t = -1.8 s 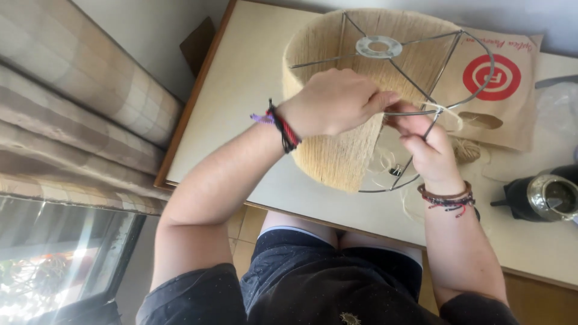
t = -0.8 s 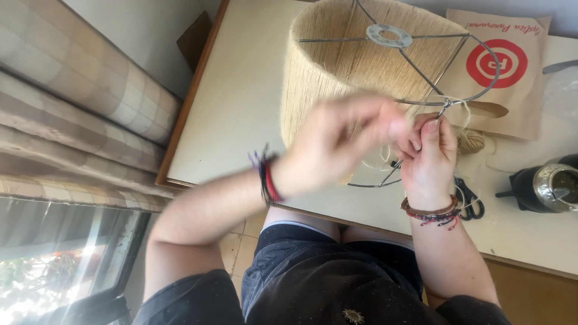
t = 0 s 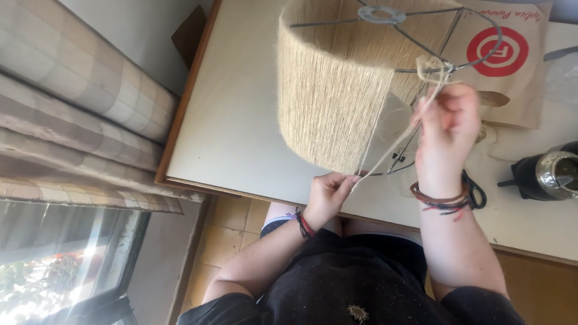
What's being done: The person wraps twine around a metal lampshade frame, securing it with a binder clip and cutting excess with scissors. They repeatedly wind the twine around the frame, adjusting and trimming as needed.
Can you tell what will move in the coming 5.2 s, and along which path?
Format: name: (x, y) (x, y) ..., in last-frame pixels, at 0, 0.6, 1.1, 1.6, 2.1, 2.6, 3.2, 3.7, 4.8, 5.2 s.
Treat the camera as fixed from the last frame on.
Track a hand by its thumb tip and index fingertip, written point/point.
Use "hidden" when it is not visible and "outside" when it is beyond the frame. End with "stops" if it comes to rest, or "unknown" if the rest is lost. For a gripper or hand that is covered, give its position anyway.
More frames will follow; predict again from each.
twine-wrapped metal lampshade frame: (370, 79) (350, 68) (361, 75) (351, 69) (354, 75) (357, 79) (372, 77) (360, 76) (371, 79) (370, 82)
loose strand of twine: (406, 131) (436, 83) (446, 57) (450, 91) (457, 59) (445, 79) (441, 76) (409, 110) (400, 135) (406, 126)
left hand: (358, 178)/(351, 191) (346, 161)/(354, 161) (351, 167)/(356, 170) (349, 163)/(354, 170) (351, 162)/(354, 174) (346, 148)/(343, 156) (384, 87)/(377, 59) (370, 112)/(360, 129) (380, 212)/(388, 205) (346, 179)/(347, 178)
right hand: (428, 95)/(440, 99) (445, 196)/(445, 206) (441, 89)/(456, 64) (451, 181)/(453, 178) (371, 146)/(377, 138) (361, 160)/(345, 161) (369, 157)/(355, 135) (381, 128)/(368, 91) (428, 108)/(412, 110) (443, 88)/(427, 92)

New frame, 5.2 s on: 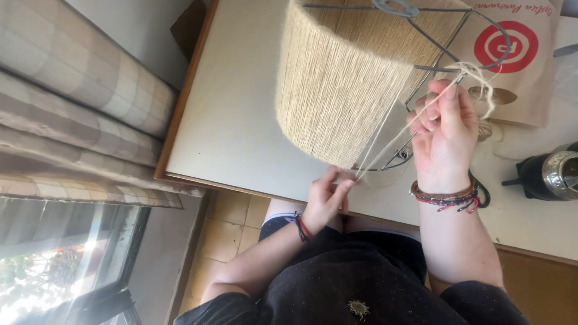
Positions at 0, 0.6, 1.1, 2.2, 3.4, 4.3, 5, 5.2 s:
twine-wrapped metal lampshade frame: (375, 79) (371, 77) (358, 70) (354, 74) (347, 71) (355, 72) (354, 74) (362, 76)
loose strand of twine: (411, 125) (412, 112) (438, 111) (436, 93) (424, 95) (425, 94) (439, 84) (441, 87)
black binder clip: (403, 155) (403, 155) (403, 155) (398, 152) (428, 190) hidden hidden hidden
left hand: (348, 178)/(349, 177) (352, 172)/(358, 175) (349, 164)/(360, 162) (350, 162)/(354, 161) (352, 159)/(357, 156) (345, 162)/(350, 161) stops
right hand: (450, 86)/(434, 90) (421, 87)/(450, 79) (425, 196)/(414, 195) (404, 154)/(402, 148) (432, 186)/(434, 186) (426, 144)/(435, 138) (368, 146)/(366, 142) (359, 150)/(356, 154)

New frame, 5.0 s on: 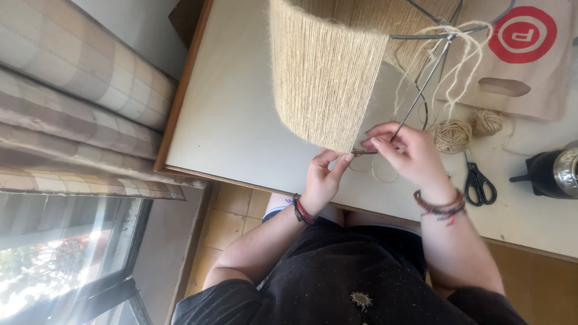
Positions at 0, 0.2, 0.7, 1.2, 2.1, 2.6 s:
twine-wrapped metal lampshade frame: (361, 65) (369, 67) (367, 67) (374, 66) (385, 77) (369, 73)
loose strand of twine: (452, 77) (453, 80) (437, 84) (432, 91) (422, 66) (402, 134)
left hand: (351, 156)/(355, 156) (350, 158)/(351, 158) (342, 165)/(335, 155) (389, 80)/(350, 97) (435, 19)/(440, 42) (382, 174)/(389, 170)
right hand: (373, 142)/(371, 137) (364, 145)/(361, 149) (370, 150)/(347, 135) (394, 126)/(377, 89) (417, 124)/(410, 130) (410, 133)/(402, 133)

